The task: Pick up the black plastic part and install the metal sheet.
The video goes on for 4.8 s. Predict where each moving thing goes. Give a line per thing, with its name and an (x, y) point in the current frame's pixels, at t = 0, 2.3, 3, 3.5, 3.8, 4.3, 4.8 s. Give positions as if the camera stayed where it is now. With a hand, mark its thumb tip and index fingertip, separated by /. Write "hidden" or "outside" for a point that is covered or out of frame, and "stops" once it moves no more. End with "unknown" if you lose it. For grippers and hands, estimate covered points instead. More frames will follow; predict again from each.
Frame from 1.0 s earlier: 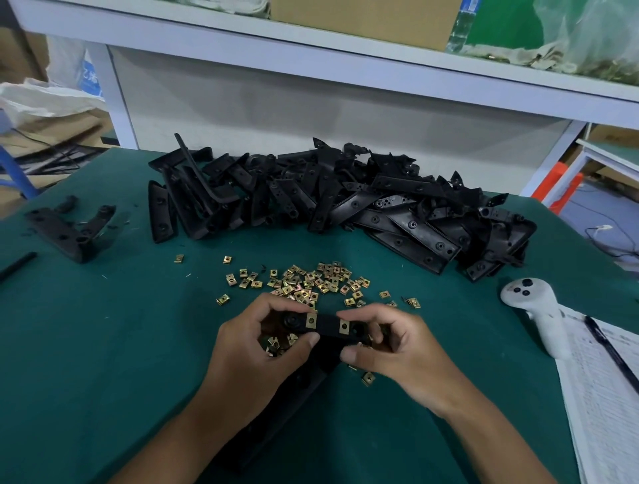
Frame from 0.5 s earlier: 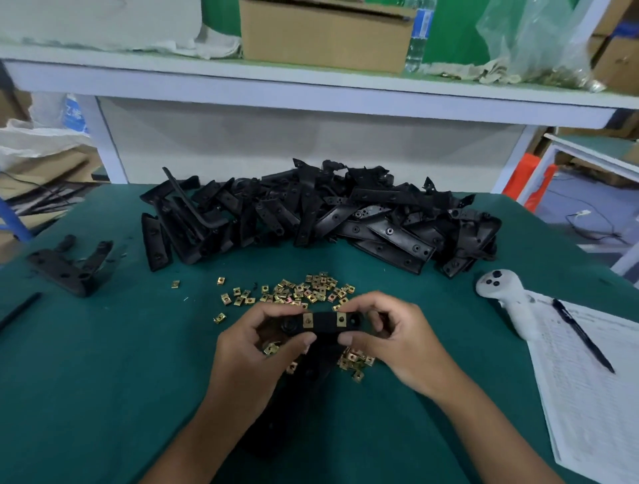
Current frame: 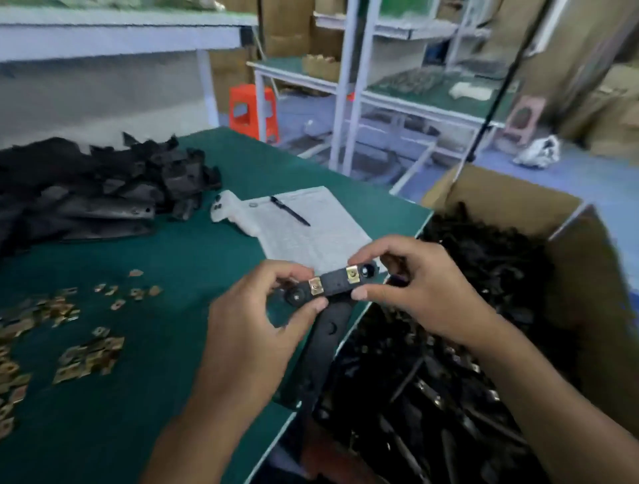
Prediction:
black plastic bracket: hidden (23, 398) outside outside (2, 409) (1, 415) (5, 415)
brass metal clip: hidden hidden hidden hidden (49, 319) (74, 314) (65, 306)
left hand: (325, 305)/(311, 279) outside outside outside outside stops
right hand: (349, 294)/(351, 267) (38, 377)/(24, 393) (59, 384)/(53, 350) (76, 329)/(57, 331) (52, 316)/(54, 309) (72, 302)/(74, 311) (66, 312)/(47, 305)

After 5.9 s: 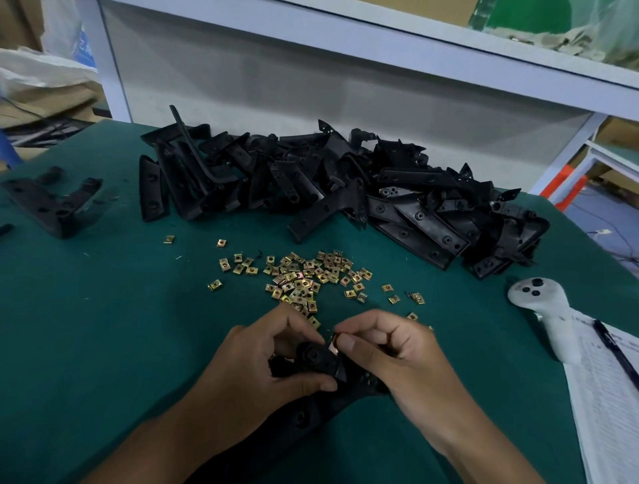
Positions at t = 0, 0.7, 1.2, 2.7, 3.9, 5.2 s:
black plastic bracket: (318, 404) (313, 412) (316, 392) (316, 353) (306, 376) (312, 363)
brass metal clip: (334, 344) (333, 349) (329, 340) (301, 310) (315, 332) (307, 319)
brass metal clip: hidden hidden hidden (379, 303) (352, 325) (344, 326)
left hand: (337, 386)/(319, 341) (344, 393)/(330, 351) (329, 373)/(326, 325) (306, 330)/(305, 301) (320, 353)/(317, 321) (313, 339)/(310, 309)
right hand: (343, 341)/(333, 331) (339, 350)/(334, 347) (347, 325)/(328, 325) (379, 304)/(358, 298) (354, 324)/(350, 318) (333, 346)/(340, 313)

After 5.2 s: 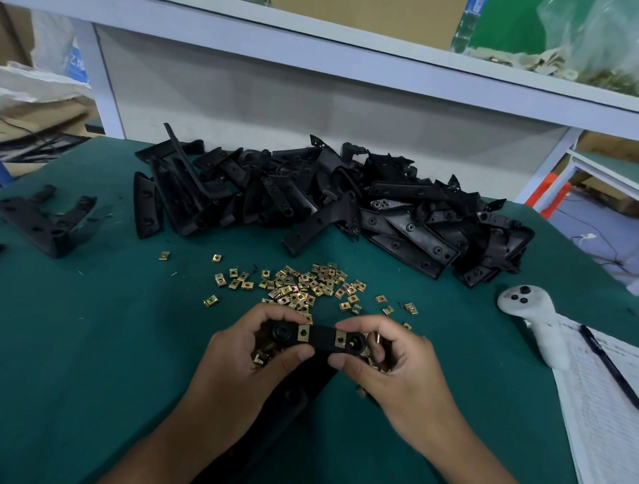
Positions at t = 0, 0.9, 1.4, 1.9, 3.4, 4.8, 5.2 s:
black plastic bracket: (310, 377) outside hidden hidden hidden hidden hidden
black plastic bracket: hidden hidden hidden hidden (238, 225) (268, 398) (270, 403)
brass metal clip: (304, 333) outside hidden hidden hidden hidden hidden
brass metal clip: (340, 339) outside hidden hidden hidden hidden hidden
left hand: (310, 353)/(307, 324) outside outside (313, 279)/(312, 269) (269, 332)/(260, 285) (299, 377)/(284, 349) (315, 387)/(310, 341)
right hand: (330, 360)/(336, 326) outside unknown

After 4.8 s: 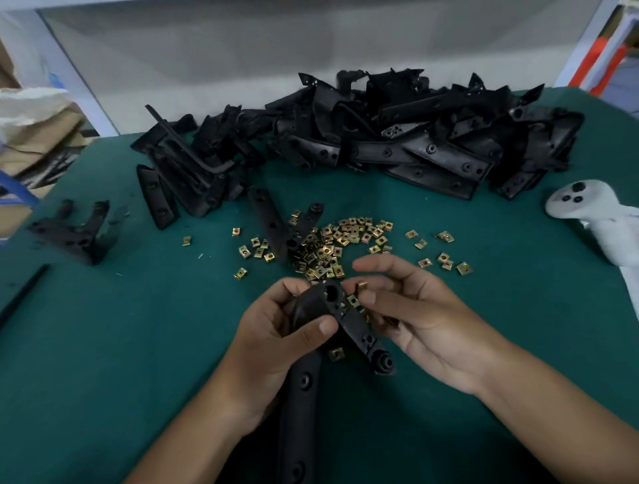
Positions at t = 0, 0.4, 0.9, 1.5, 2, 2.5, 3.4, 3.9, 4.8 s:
black plastic bracket: (312, 354) (313, 359) (315, 359) (328, 367) (331, 365) (321, 346) (288, 321) (294, 343) (302, 351)
brass metal clip: (361, 289) (354, 296) (352, 301) (353, 309) (358, 308) (328, 291) (288, 264) (301, 279) (313, 286)
brass metal clip: hidden hidden hidden hidden hidden hidden (385, 278) (362, 287) (356, 296)
left hand: (336, 331)/(318, 306) (353, 337)/(341, 293) (343, 327)/(339, 290) (345, 330)/(342, 294) (352, 324)/(343, 295) (326, 308)/(316, 284) (304, 284)/(307, 265) (324, 320)/(322, 299) (338, 324)/(330, 304)
right hand: (365, 299)/(356, 273) (352, 295)/(356, 290) (360, 290)/(358, 298) (359, 300)/(364, 308) (361, 296)/(361, 313) (404, 246)/(384, 267) (376, 281)/(365, 273) (369, 286)/(356, 278) (363, 293)/(353, 294)

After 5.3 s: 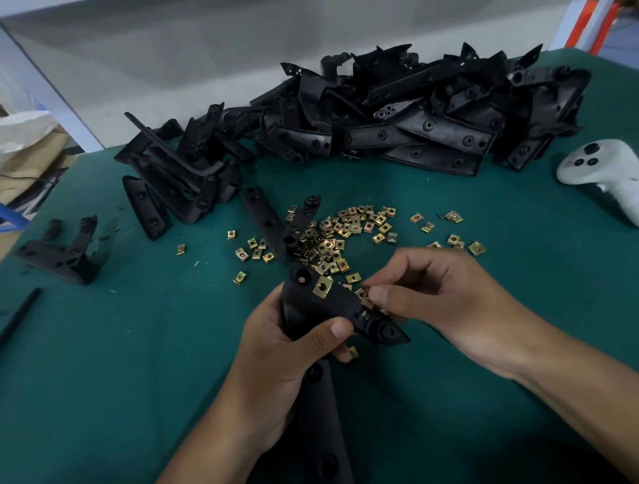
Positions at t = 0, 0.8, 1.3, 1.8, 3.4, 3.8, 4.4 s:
black plastic bracket: (313, 359) (312, 355) (313, 349) outside hidden hidden hidden
black plastic bracket: (275, 227) (275, 227) (275, 227) (275, 227) (210, 232) (267, 331) (296, 339)
brass metal clip: (323, 286) (308, 278) (305, 277) (587, 319) hidden hidden hidden
brass metal clip: (366, 297) (351, 298) (349, 294) outside hidden hidden hidden
left hand: (352, 329)/(336, 306) (340, 305)/(334, 289) (341, 306)/(313, 259) (594, 361)/(576, 299) (175, 228)/(195, 233) (250, 266)/(256, 232) (303, 283)/(318, 258)
right hand: (376, 296)/(368, 299) (352, 324)/(349, 296) (351, 313)/(353, 284) outside (377, 320)/(368, 309) (397, 240)/(382, 252) (381, 269)/(369, 252)

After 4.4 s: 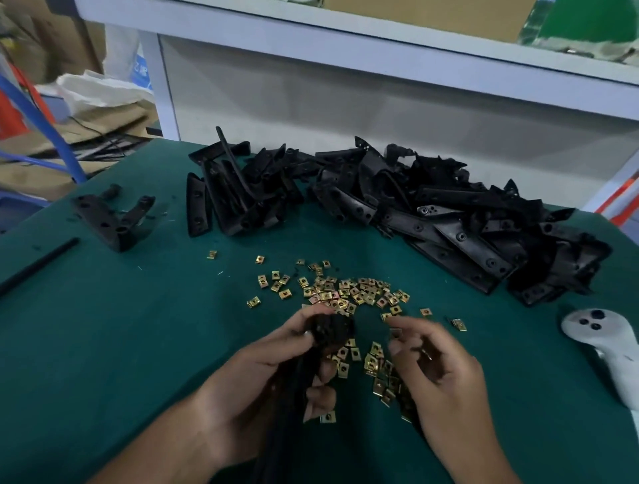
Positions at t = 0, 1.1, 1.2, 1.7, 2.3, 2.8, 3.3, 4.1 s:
black plastic bracket: (297, 384) (357, 432) (356, 435) (360, 443) (326, 395) (355, 376) (335, 388) (336, 408)
brass metal clip: (395, 334) (376, 370) (376, 372) (371, 382) (335, 349) (331, 359) (340, 348) (348, 360)
brass metal clip: hidden hidden hidden hidden hidden hidden (387, 344) (407, 330)
left hand: (320, 336)/(338, 318) (372, 398)/(374, 406) (369, 394)/(373, 407) (378, 398)/(370, 411) (343, 359)/(352, 337) (347, 357)/(345, 328) (348, 367)/(353, 340) (358, 380)/(360, 346)
right hand: (386, 349)/(383, 331) (384, 366)/(391, 366) (380, 368)/(384, 370) (377, 372)/(376, 383) (369, 373)/(371, 353) (381, 369)/(372, 350) (394, 352)/(392, 332) (408, 326)/(400, 322)

